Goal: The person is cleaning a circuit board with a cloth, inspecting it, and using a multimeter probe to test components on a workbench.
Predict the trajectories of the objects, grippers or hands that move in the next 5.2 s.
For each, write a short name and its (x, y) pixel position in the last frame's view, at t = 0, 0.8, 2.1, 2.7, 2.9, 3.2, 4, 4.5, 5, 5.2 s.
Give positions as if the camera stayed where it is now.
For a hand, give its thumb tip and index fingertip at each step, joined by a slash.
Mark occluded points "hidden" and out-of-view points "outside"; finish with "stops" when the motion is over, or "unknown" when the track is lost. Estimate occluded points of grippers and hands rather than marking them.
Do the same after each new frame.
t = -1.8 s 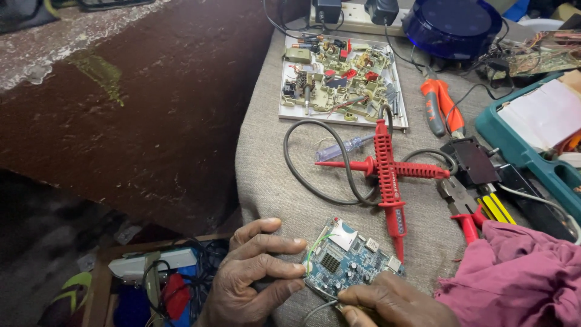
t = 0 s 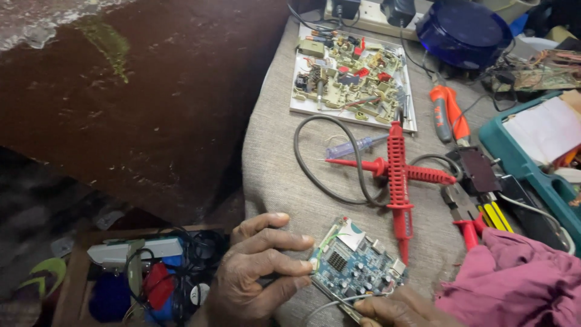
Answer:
right hand: (363, 316)/(364, 301) (366, 321)/(359, 301) (352, 312)/(348, 293) (345, 301)/(341, 288) (345, 305)/(340, 287) (356, 315)/(342, 300) (370, 309)/(371, 298) (366, 312)/(362, 302) (367, 307)/(363, 296) (368, 307)/(363, 295)

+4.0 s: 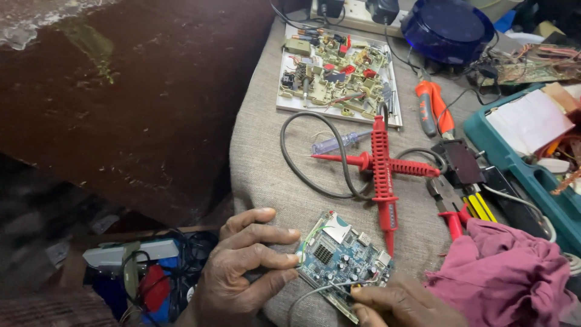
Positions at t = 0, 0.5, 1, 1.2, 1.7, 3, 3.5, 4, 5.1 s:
small blue-green circuit board: (343, 263) (343, 264) (342, 259) (342, 260) (342, 260) (339, 255) (343, 256) (354, 272) outside
small yellow-handled screwdriver: hidden (341, 300) (340, 297) (341, 298) (334, 295) hidden hidden (422, 245) outside
left hand: (297, 275)/(295, 266) (297, 274)/(293, 266) (297, 275)/(294, 265) (297, 274)/(293, 266) (298, 274)/(294, 264) (298, 272)/(295, 266) (299, 272)/(295, 267) (308, 281)/(308, 277) (574, 67)/(573, 45)
right hand: (358, 301)/(358, 289) (354, 304)/(349, 294) (355, 299)/(351, 288) (357, 299)/(351, 287) (351, 299)/(343, 290) (330, 293)/(324, 281) (356, 307)/(329, 286) (433, 263)/(424, 242) outside

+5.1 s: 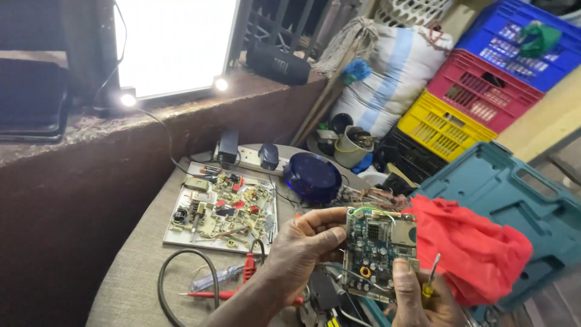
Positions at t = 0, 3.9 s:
small blue-green circuit board: (380, 253) (335, 192)
left hand: (344, 232)/(349, 215) (281, 170)/(344, 149)

